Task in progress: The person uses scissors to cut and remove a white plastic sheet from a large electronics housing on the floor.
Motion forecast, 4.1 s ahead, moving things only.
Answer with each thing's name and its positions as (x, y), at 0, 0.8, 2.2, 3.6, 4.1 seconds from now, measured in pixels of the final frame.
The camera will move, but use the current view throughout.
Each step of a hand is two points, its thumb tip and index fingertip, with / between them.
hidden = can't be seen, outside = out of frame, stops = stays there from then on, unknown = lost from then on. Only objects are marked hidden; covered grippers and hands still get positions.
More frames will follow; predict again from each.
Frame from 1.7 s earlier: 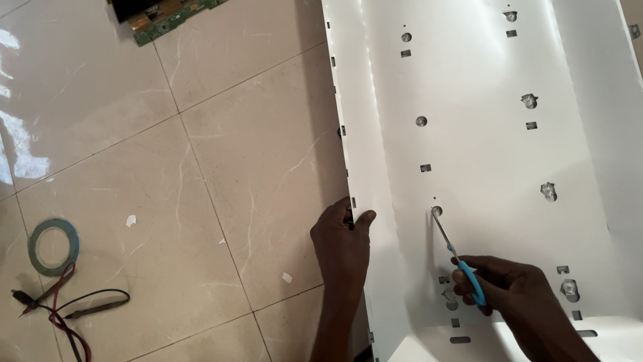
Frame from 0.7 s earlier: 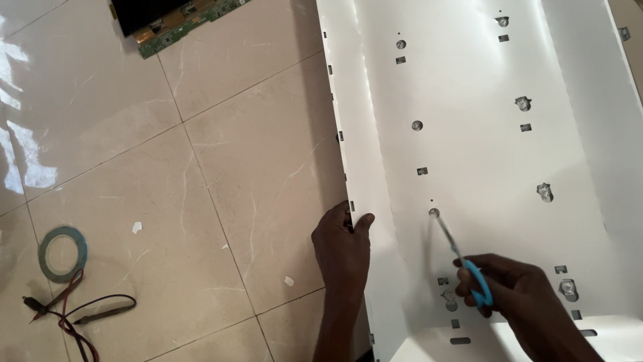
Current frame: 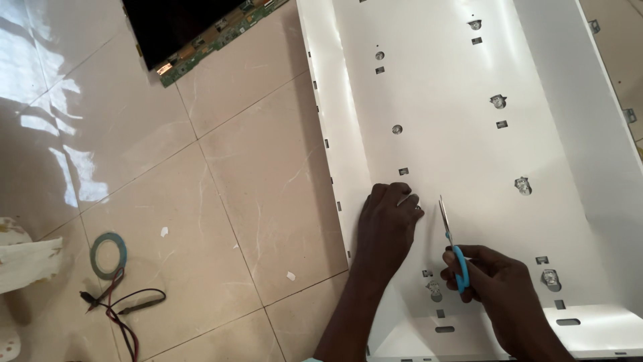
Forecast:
blue-handled scissors: (452, 244) (439, 254) (496, 230) (455, 174) (449, 171)
left hand: (418, 212)/(416, 200) (407, 211)/(414, 201) (416, 196)/(415, 192) (410, 192)/(411, 189) (405, 192)/(409, 188)
right hand: (447, 254)/(447, 261) (428, 266)/(444, 266) (500, 258)/(511, 233) (494, 175)/(456, 161) (480, 172)/(443, 160)

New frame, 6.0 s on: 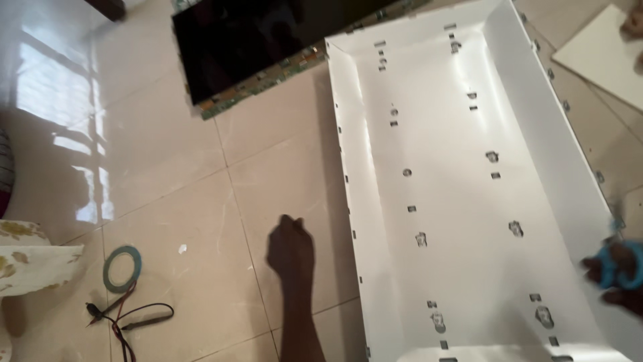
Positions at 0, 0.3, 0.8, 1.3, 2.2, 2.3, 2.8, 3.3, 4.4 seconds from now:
blue-handled scissors: hidden (542, 253) (432, 232) (417, 227) (416, 227) (419, 226) (444, 215) (439, 217) (452, 215)
left hand: (297, 225)/(291, 223) (351, 216)/(340, 215) (367, 239)/(350, 221) (368, 253)/(355, 233) (367, 254)/(358, 235) (367, 255)/(358, 237) (367, 255)/(360, 242) (366, 256)/(358, 240) (363, 243)/(329, 219)

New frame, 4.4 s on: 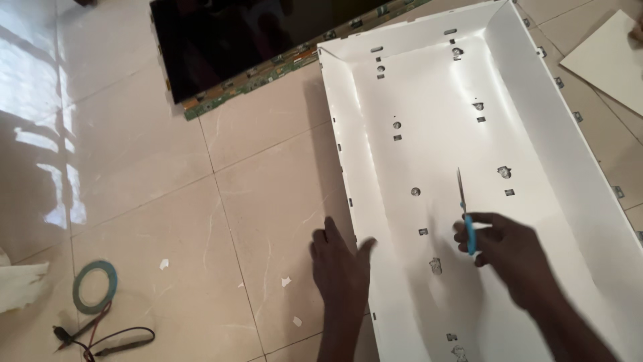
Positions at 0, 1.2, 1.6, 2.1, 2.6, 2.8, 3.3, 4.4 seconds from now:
blue-handled scissors: (466, 213) (441, 232) (439, 232) stops
left hand: (373, 243)/(336, 219) (406, 194)/(408, 196) (412, 190)/(409, 193) (410, 184)/(406, 185) (402, 190)/(400, 194) (401, 189)/(401, 194) (396, 191)/(398, 185) (398, 190)/(408, 187)
right hand: (461, 228)/(465, 225) (435, 249)/(449, 233) (435, 250)/(449, 231) (434, 250)/(447, 231) stops

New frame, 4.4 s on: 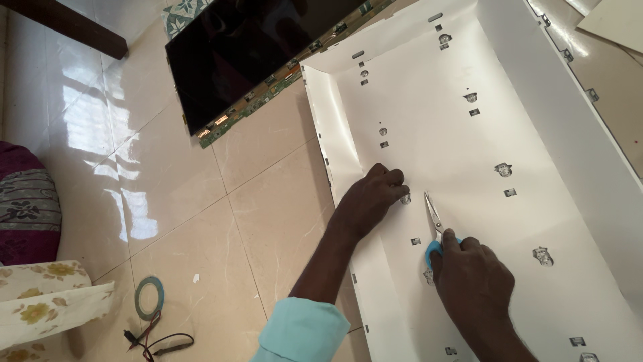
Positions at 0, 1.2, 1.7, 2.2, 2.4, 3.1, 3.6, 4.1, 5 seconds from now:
blue-handled scissors: (440, 235) (437, 231) (435, 232) (433, 229) (434, 229) (415, 225) (415, 219) (417, 224) (459, 215)
left hand: (394, 197)/(405, 193) (385, 202)/(390, 202) (393, 205)/(392, 194) (387, 199)/(387, 198) (390, 198)/(388, 194) (388, 193)/(388, 189) (389, 193)/(389, 190) (390, 189)/(390, 187) (307, 260)/(295, 254)
right hand: (435, 255)/(450, 234) (433, 252)/(448, 232) (432, 251)/(445, 231) (431, 250)/(445, 230) (431, 250)/(444, 230) (420, 250)/(428, 226) (424, 240)/(425, 218) (421, 248)/(428, 224) (454, 230)/(479, 213)

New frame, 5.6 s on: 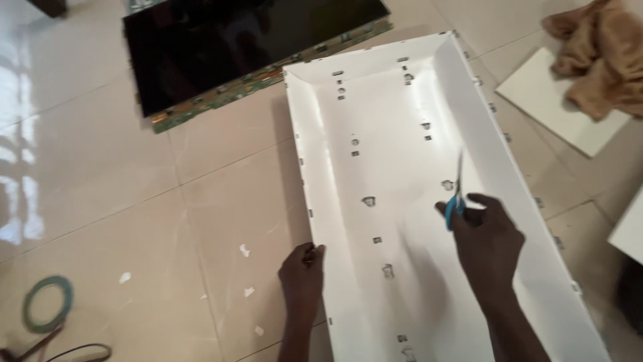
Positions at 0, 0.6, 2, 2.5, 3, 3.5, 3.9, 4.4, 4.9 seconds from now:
blue-handled scissors: (458, 194) (546, 168) (559, 151) (559, 151) (559, 151) (559, 151) (559, 151) (559, 151) hidden
large TV housing with white liner: (414, 206) (414, 206) (411, 203) (412, 191) (400, 147) (326, 158) (331, 216) (332, 233) (343, 246)
left hand: (322, 248)/(315, 247) (328, 245)/(322, 242) (320, 241)/(318, 236) (312, 230)/(316, 223) (276, 154)/(282, 163) (224, 97)/(224, 94) (271, 126)/(273, 122) (287, 139)/(290, 135) (291, 158)/(284, 141)
right hand: (443, 206)/(474, 199) (545, 173)/(568, 169) (492, 174)/(519, 149) (505, 151)/(509, 153) (520, 128)/(515, 129) (411, 228)/(415, 231) (357, 297)/(361, 290) (342, 361)/(348, 347) outside

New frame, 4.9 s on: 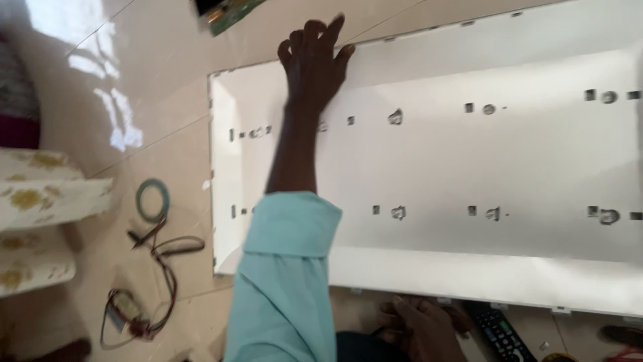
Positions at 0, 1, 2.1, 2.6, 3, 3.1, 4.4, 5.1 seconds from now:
blue-handled scissors: hidden hidden outside outside outside outside (457, 77) (462, 70)
large TV housing with white liner: (412, 166) (402, 148) stops
left hand: (350, 50)/(340, 23) (422, 205)/(435, 190) (461, 174)/(464, 146) (457, 181)/(457, 154) (472, 197)/(464, 161) (476, 200)/(467, 163) (460, 184)/(442, 141) (465, 184)/(444, 141)
right hand: (399, 297)/(394, 300) (485, 222)/(471, 181) outside unknown

